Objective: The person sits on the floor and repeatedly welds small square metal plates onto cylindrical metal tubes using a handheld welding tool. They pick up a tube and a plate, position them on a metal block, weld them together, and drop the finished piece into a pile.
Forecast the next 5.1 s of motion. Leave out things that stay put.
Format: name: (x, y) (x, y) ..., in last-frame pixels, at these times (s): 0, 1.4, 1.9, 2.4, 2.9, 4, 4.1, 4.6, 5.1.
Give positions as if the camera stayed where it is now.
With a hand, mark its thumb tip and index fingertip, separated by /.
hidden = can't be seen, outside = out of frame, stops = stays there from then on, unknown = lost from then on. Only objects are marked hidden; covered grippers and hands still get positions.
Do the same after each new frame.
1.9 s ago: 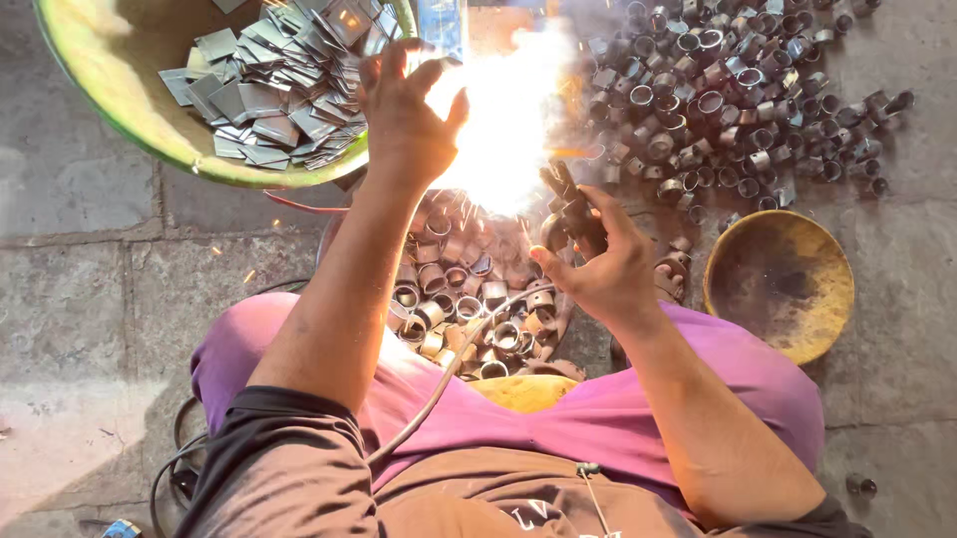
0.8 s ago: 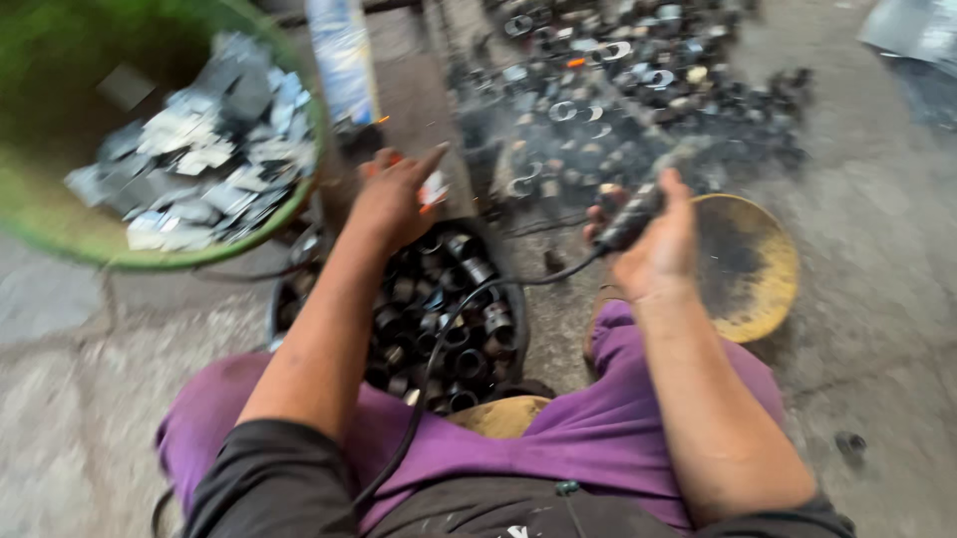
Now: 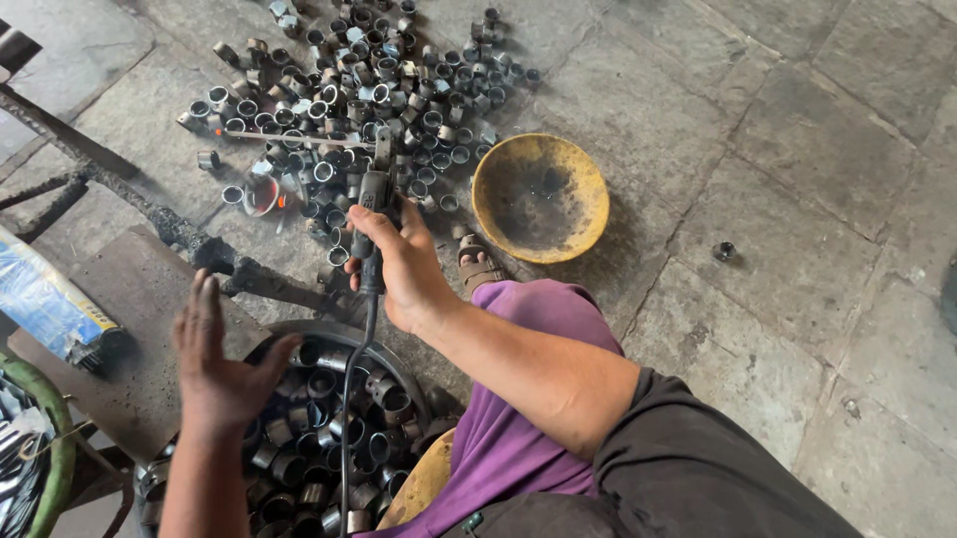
black welding electrode holder: (374, 202) (314, 235) (299, 248) (295, 248) (312, 242) (314, 241) (310, 236) (286, 257) (264, 305)
small square metal plate: hidden hidden hidden hidden hidden hidden hidden (128, 387) (156, 359)
left hand: (289, 341)/(208, 288) (243, 477)/(236, 455) (224, 439)/(198, 424) (267, 461)/(261, 444) (233, 355)/(215, 333) outside outside (184, 373)/(149, 357) (208, 352)/(149, 338)
right hand: (358, 214)/(364, 207) (296, 224)/(301, 223) (278, 242)/(287, 233) (278, 247)/(287, 234) (295, 241)/(306, 231) (298, 242)/(307, 229) (298, 241)/(308, 229) (265, 284)/(278, 249) (264, 370)/(276, 291)

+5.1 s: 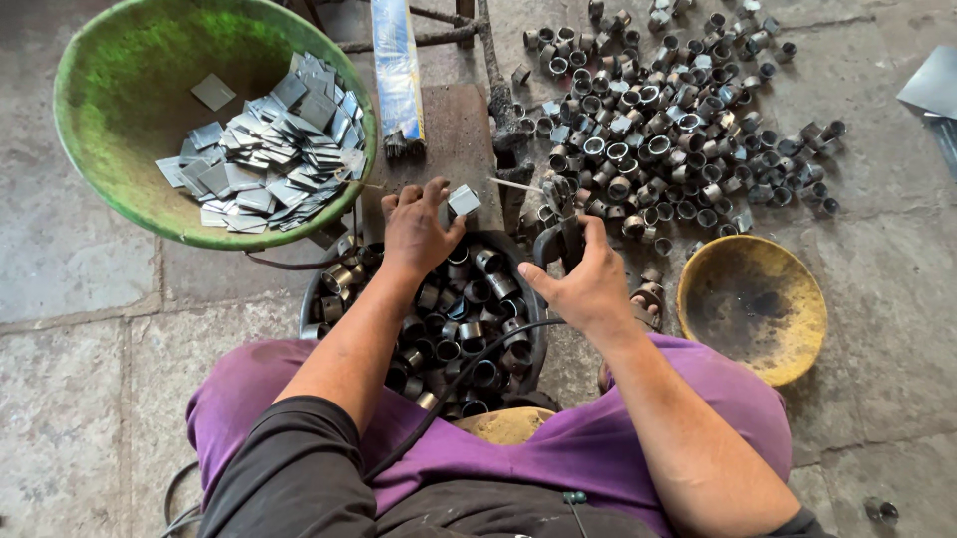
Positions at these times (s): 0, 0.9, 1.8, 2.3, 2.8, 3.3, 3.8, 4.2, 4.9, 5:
black welding electrode holder: (562, 227) (549, 241) (550, 242) (549, 244) (548, 247) (556, 230) (526, 244) (522, 248) (647, 213) (646, 218)
left hand: (461, 220)/(442, 180) (467, 219)/(462, 189) (472, 222)/(463, 211) (471, 226)/(462, 216) (467, 229)/(461, 214) (463, 215)/(456, 184) (418, 161)/(409, 128) (422, 159)/(411, 129) (453, 215)/(454, 148) (462, 232)/(468, 165)
right hand: (524, 268)/(573, 224) (517, 281)/(554, 234) (518, 282)/(555, 234) (519, 282)/(554, 238) (525, 285)/(550, 256) (515, 264)/(562, 211) (493, 285)/(525, 228) (491, 285)/(520, 232) (645, 192)/(651, 189) (646, 197)/(649, 197)

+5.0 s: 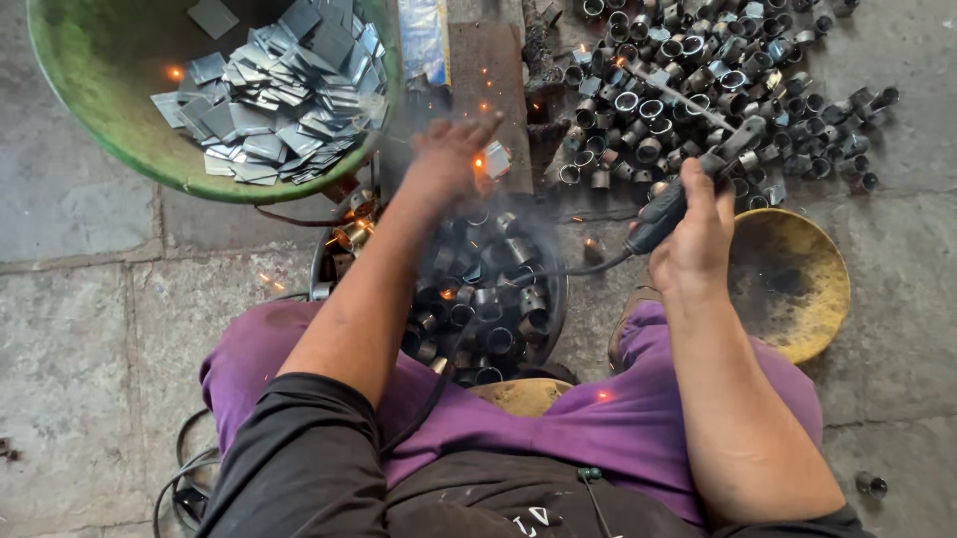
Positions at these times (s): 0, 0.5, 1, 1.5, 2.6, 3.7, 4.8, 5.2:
black welding electrode holder: (691, 187) (710, 176) (762, 186) (743, 187) (731, 187) (711, 187) (607, 214) (605, 213)
short metal tube: (495, 163) (508, 228) hidden hidden hidden hidden hidden hidden
small square metal plate: (496, 158) (511, 222) hidden hidden hidden hidden hidden hidden
small square metal plate: hidden hidden hidden hidden hidden (341, 97) (492, 162) (494, 161)
left hand: (484, 189)/(496, 115) (497, 249)/(515, 216) (471, 278)/(463, 260) (440, 249)/(441, 230) (468, 172)/(464, 143) (348, 114)/(323, 85) (493, 187)/(474, 132) (494, 186)/(474, 131)
right hand: (695, 164)/(696, 164) (710, 161)/(714, 156) (788, 163)/(758, 168) (761, 166)/(745, 165) (740, 167)/(733, 161) (708, 174)/(707, 169) (565, 246)/(615, 199) (565, 250)/(612, 201)

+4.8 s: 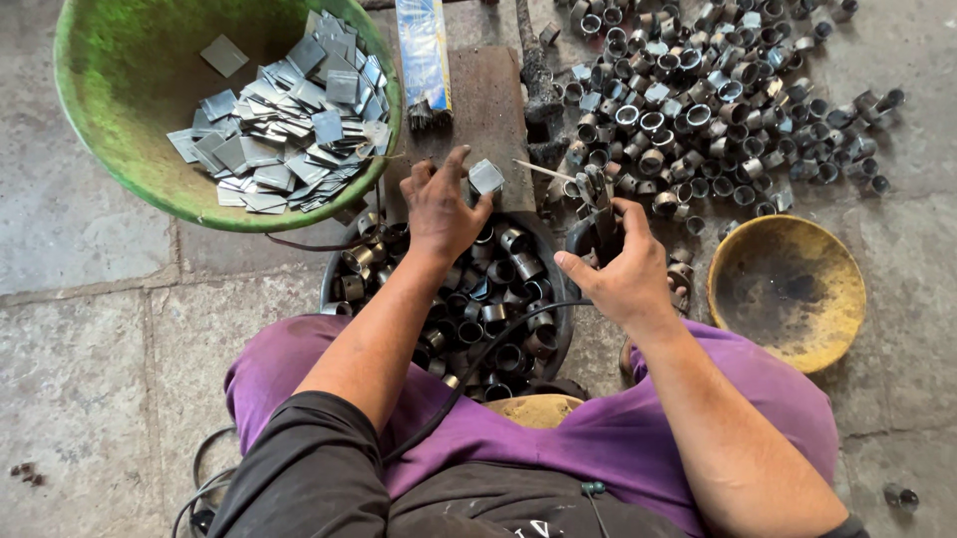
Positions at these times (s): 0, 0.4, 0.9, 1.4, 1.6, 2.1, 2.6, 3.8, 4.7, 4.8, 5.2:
black welding electrode holder: (598, 221) (596, 221) (594, 221) (587, 225) (587, 225) (586, 224) (584, 224) (559, 226) (608, 197) (681, 185) (691, 176)
left hand: (488, 200)/(466, 148) (489, 199)/(466, 147) (489, 200)/(466, 143) (492, 195)/(479, 172) (492, 198)/(480, 181) (497, 198)/(482, 181) (490, 201)/(471, 183) (449, 149)/(440, 125) (444, 151)/(436, 112) (453, 168)/(449, 117) (489, 204)/(499, 136)
right hand: (558, 255)/(605, 206) (558, 259)/(603, 208) (557, 261)/(600, 210) (552, 266)/(592, 209) (551, 266)/(591, 209) (548, 267)/(588, 209) (545, 261)/(589, 204) (529, 268)/(566, 207) (576, 217)/(607, 181) (694, 164)/(676, 162) (706, 160)/(690, 168)

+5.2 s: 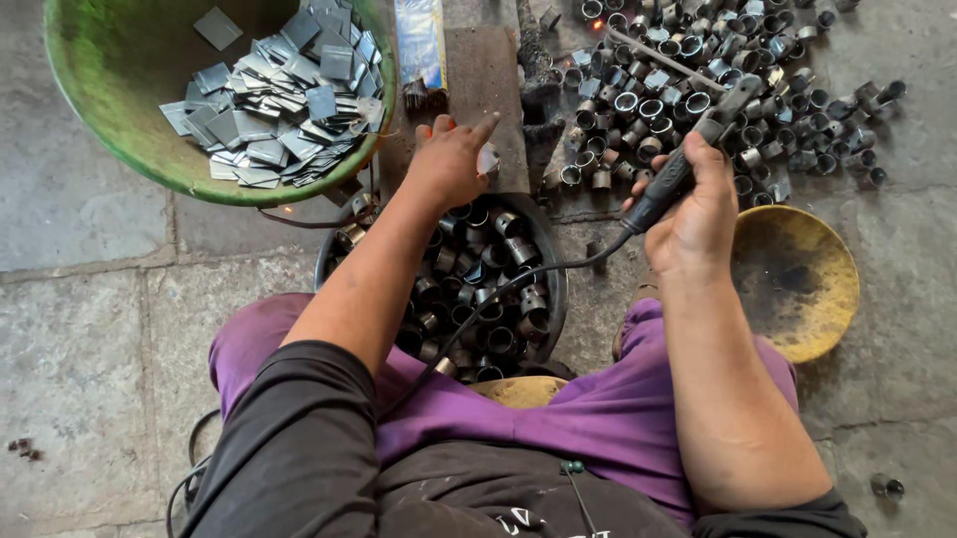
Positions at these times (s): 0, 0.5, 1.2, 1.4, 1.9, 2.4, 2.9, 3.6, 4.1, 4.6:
black welding electrode holder: (688, 158) (733, 156) (712, 153) (717, 154) (704, 154) (684, 160) (685, 162) (646, 168) (616, 168) (573, 195)
short metal tube: (486, 163) (574, 156) hidden hidden hidden hidden hidden hidden hidden hidden
small square metal plate: (487, 157) (579, 153) hidden hidden hidden hidden hidden hidden hidden hidden
short metal tube: hidden hidden hidden (448, 246) (502, 191) (469, 174) stops
left hand: (484, 186)/(496, 116) (536, 222)/(543, 165) (429, 263)/(438, 249) (440, 253)/(449, 240) (481, 204)/(488, 195) (458, 172)/(462, 151) (335, 125)/(344, 81) (472, 192)/(463, 152) (467, 191)/(447, 142) (466, 191)/(447, 145)
right hand: (703, 141)/(687, 151) (765, 132)/(734, 136) (734, 132)/(707, 136) (738, 130)/(703, 142) (720, 134)/(701, 144) (691, 144)/(687, 144) (692, 145)/(686, 147) (640, 162)/(649, 145) (592, 181)/(622, 144) (536, 235)/(573, 177)

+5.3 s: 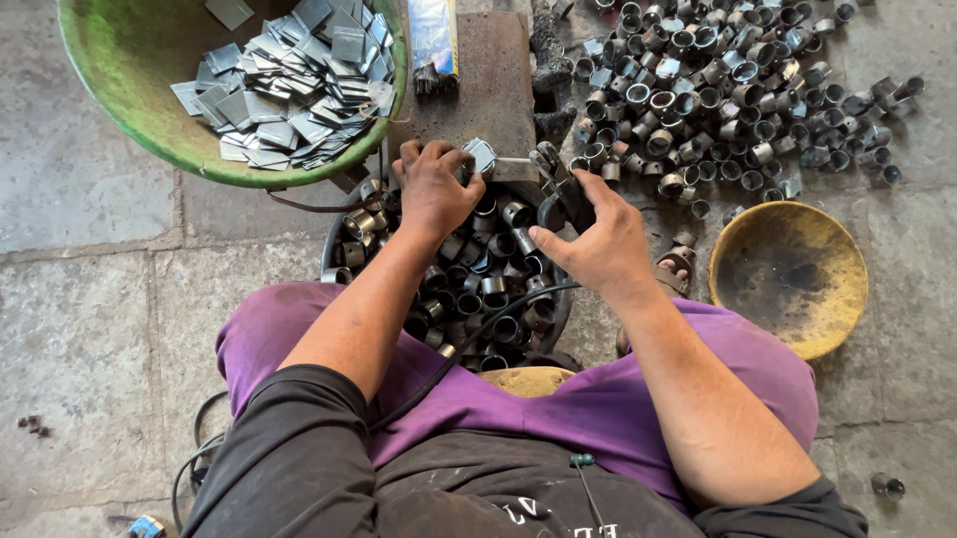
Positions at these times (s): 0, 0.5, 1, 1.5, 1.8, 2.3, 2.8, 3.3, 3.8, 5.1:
black welding electrode holder: (567, 194) (566, 195) (574, 183) (542, 201) (537, 205) (544, 209) (694, 161) (709, 158) (748, 165) (733, 164)
short metal tube: (477, 161) (477, 161) (477, 161) (477, 161) (477, 161) (477, 161) (477, 161) (483, 142) hidden hidden
small square metal plate: (478, 154) (480, 155) (481, 156) (482, 157) (482, 157) (482, 157) (482, 157) (485, 136) hidden hidden
left hand: (478, 180)/(469, 161) (481, 188)/(461, 156) (472, 173)/(465, 136) (421, 114)/(409, 84) (427, 114)/(416, 85) (428, 114)/(414, 83) (488, 194)/(492, 129) (496, 164)/(487, 106) (534, 255)/(532, 243) (494, 161)/(492, 153)
right hand: (534, 233)/(573, 171) (532, 232)/(562, 172) (538, 216)/(578, 163) (513, 239)/(545, 175) (511, 235)/(540, 176) (515, 231)/(541, 178) (712, 134)/(690, 139) (733, 133)/(705, 137) (783, 140)/(751, 143) (757, 146)/(733, 151)

